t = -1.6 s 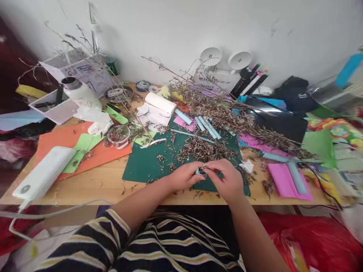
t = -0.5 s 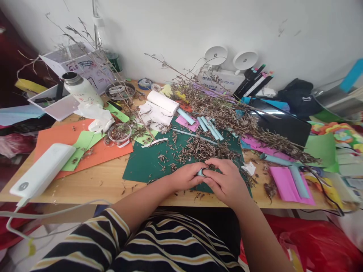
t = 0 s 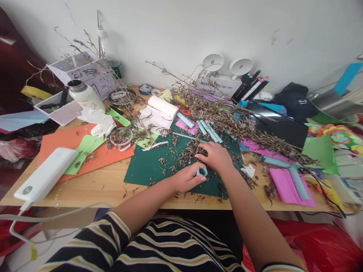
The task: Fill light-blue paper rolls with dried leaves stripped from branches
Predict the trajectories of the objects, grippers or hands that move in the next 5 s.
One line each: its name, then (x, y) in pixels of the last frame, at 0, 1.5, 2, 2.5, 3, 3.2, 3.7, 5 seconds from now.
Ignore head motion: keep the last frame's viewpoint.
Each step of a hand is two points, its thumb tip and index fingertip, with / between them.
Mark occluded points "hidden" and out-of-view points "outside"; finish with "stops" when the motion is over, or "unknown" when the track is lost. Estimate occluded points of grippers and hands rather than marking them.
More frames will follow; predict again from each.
right hand: (197, 154)/(199, 147) (205, 179)/(200, 169) (206, 169)/(203, 169) (208, 173)/(203, 174) (204, 170)/(202, 160) (205, 170)/(202, 169) (205, 183)/(203, 179) (213, 157)/(211, 154)

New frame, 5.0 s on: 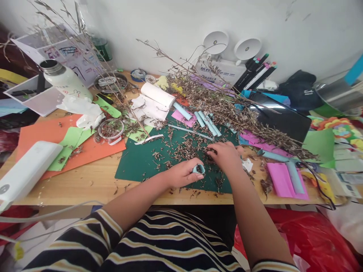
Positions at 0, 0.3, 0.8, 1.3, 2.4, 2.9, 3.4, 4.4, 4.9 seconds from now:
right hand: (210, 151)/(208, 148) (216, 149)/(216, 142) (217, 149)/(214, 149) (211, 165)/(210, 164) (204, 167)/(204, 163) (201, 173)/(198, 173) (192, 173)/(190, 171) (202, 171)/(198, 172) (196, 183)/(196, 179)

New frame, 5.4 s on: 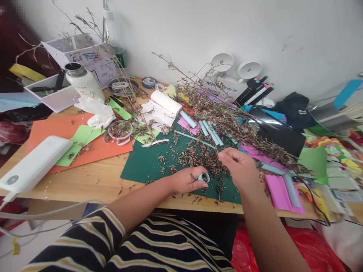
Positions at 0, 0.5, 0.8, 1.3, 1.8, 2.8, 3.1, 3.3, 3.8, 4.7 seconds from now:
right hand: (220, 153)/(228, 167) (184, 156)/(189, 150) (183, 159)/(189, 152) (193, 152)/(192, 154) (212, 175)/(205, 169) (208, 178)/(203, 174) (209, 177)/(202, 175) (210, 174)/(205, 171) (208, 174)/(209, 172) (211, 170)/(211, 169)

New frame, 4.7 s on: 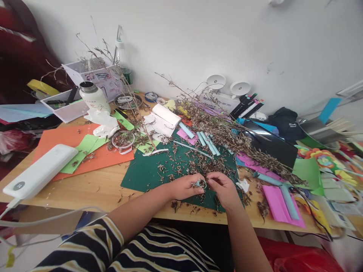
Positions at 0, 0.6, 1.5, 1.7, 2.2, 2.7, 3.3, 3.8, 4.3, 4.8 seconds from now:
clump of dried leaves: hidden hidden hidden hidden hidden hidden (214, 175) (229, 171) (221, 170) (206, 179)
left hand: (206, 191)/(203, 187) (207, 192)/(202, 189) (206, 193)/(209, 189) (206, 191)/(206, 188) (206, 192)/(202, 189) (202, 191)/(202, 192) (204, 187)/(200, 193) (207, 197)/(202, 193) (209, 202)/(202, 192) (207, 197)/(204, 191)
right hand: (209, 179)/(208, 178) (207, 187)/(201, 185) (197, 185)/(194, 183) (201, 183)/(196, 183) (201, 192)/(200, 187) (225, 178)/(221, 181) (213, 177)/(211, 174) (234, 171)/(235, 169) (224, 170)/(225, 168) (211, 186)/(207, 185)

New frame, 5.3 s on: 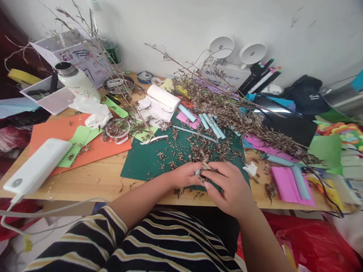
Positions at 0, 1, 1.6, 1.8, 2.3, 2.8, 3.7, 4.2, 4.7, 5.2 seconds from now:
clump of dried leaves: (205, 166) (203, 169) (204, 171) (206, 173) (205, 174) hidden hidden hidden hidden hidden
left hand: (208, 184)/(207, 178) (206, 174)/(205, 180) (208, 178)/(201, 179) (207, 175)/(203, 179) (209, 184)/(204, 180) (211, 176)/(212, 178) (210, 180)/(204, 182) (211, 183)/(206, 181) (214, 189)/(208, 184) (211, 183)/(207, 181)
right hand: (207, 181)/(201, 175) (209, 171)/(203, 171) (209, 181)/(202, 174) (213, 179)/(206, 174) (211, 178)/(204, 177) (209, 182)/(200, 177) (212, 178)/(202, 175) (211, 176)/(205, 177) (210, 175)/(215, 175) (216, 177)/(210, 179)

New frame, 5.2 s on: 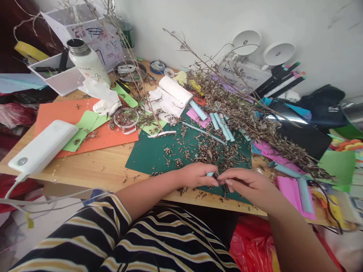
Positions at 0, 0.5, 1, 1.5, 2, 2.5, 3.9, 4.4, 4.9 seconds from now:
light-blue paper roll: (212, 175) (212, 176) (211, 177) (214, 181) (214, 182) (213, 174) (211, 176) (209, 175) (212, 179)
clump of dried leaves: hidden hidden hidden (210, 155) (206, 148) (238, 149) (214, 177) (211, 174) (212, 178)
left hand: (221, 186)/(214, 182) (223, 188)/(213, 184) (223, 190)/(212, 185) (219, 194)/(212, 185) (223, 194)/(214, 185) (219, 180)/(211, 179) (221, 186)/(208, 182) (218, 181)/(206, 180) (220, 190)/(209, 184)
right hand: (226, 180)/(218, 181) (219, 178)/(219, 177) (222, 175)/(220, 176) (201, 161)/(207, 150) (211, 151)/(209, 150) (246, 146)/(246, 143) (223, 185)/(213, 179) (215, 178)/(211, 159) (220, 182)/(215, 172)

